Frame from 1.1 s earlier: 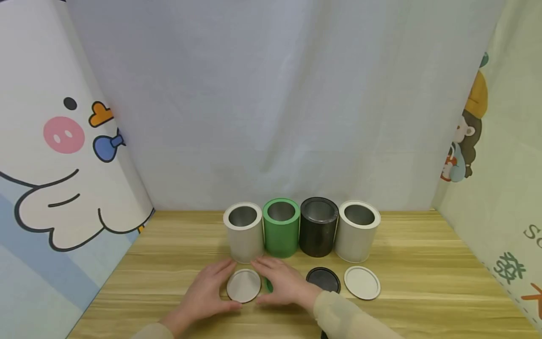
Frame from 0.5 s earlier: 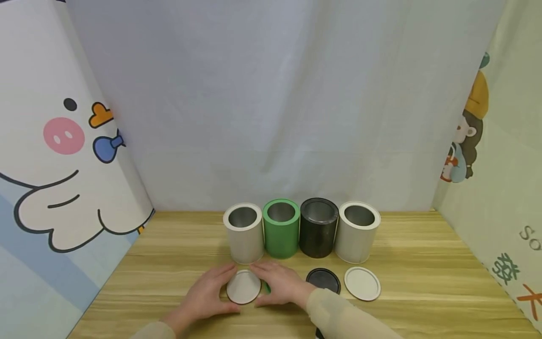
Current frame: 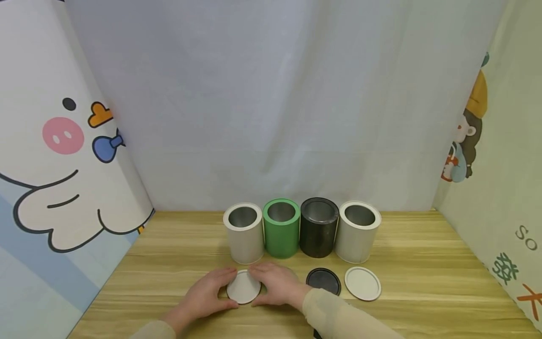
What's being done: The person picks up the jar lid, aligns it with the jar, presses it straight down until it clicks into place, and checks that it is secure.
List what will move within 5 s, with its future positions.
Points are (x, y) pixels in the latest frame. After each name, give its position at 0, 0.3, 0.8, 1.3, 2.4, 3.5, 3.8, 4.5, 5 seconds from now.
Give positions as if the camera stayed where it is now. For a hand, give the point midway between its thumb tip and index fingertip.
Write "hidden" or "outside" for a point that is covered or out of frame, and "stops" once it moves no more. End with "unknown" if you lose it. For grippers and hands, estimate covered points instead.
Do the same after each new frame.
white jar lid: (244, 286) (244, 287) (244, 288) (244, 288) (250, 283) (252, 261) (253, 254) (252, 236) (246, 221)
left hand: (238, 280) (238, 281) (238, 281) (238, 282) (242, 278) (243, 258) (243, 252) (243, 235) (238, 221)
right hand: (249, 279) (248, 279) (247, 281) (248, 281) (254, 276) (258, 256) (259, 250) (259, 232) (254, 219)

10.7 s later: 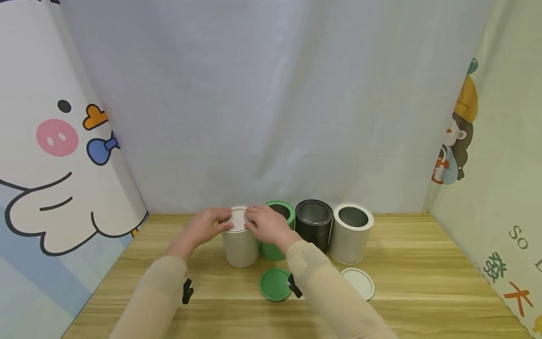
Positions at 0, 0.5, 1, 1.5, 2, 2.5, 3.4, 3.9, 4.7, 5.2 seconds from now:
left hand: (232, 215) (231, 213) (228, 227) (230, 233) (230, 233) (230, 233) (230, 230) (240, 230) (263, 261) (270, 271)
right hand: (243, 216) (247, 216) (248, 224) (247, 228) (248, 228) (248, 227) (249, 233) (260, 238) (281, 258) (282, 265)

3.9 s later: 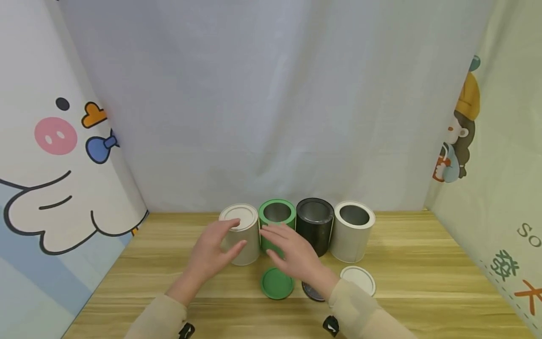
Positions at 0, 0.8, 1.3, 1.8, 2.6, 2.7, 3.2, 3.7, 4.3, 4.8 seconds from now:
left hand: (241, 229) (264, 259) (271, 270) (272, 273) (271, 275) (271, 276) (269, 276) (269, 277) (271, 281) (274, 276)
right hand: (261, 237) (282, 257) (283, 264) (284, 270) (282, 275) (281, 275) (278, 276) (278, 277) (280, 279) (283, 275)

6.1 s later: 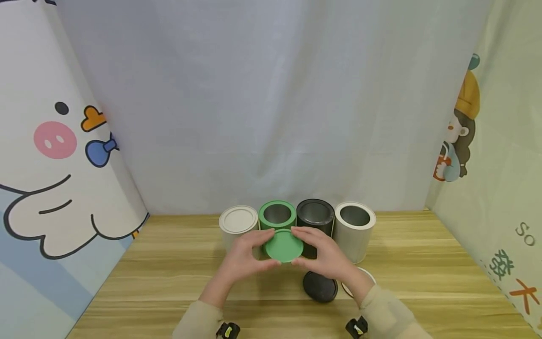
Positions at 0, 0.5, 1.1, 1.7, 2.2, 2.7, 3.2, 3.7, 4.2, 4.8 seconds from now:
green jar lid: (284, 246) (282, 224) (281, 212) stops
left hand: (274, 242) (273, 223) (272, 211) (270, 210) (271, 210) (272, 211) (272, 215) (270, 210) stops
right hand: (287, 241) (288, 222) (286, 210) (282, 207) stops

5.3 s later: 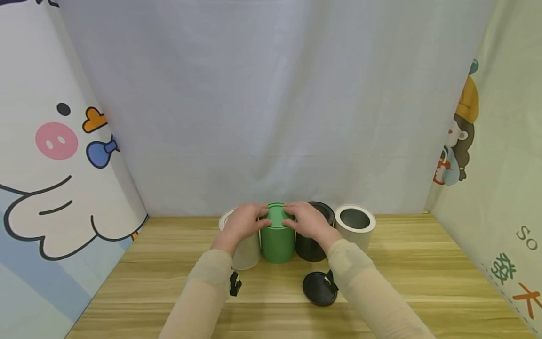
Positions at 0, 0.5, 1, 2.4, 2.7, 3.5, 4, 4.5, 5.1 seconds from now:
left hand: (268, 219) (267, 220) (266, 220) (265, 220) (266, 220) (271, 216) (271, 213) (286, 222) (301, 241)

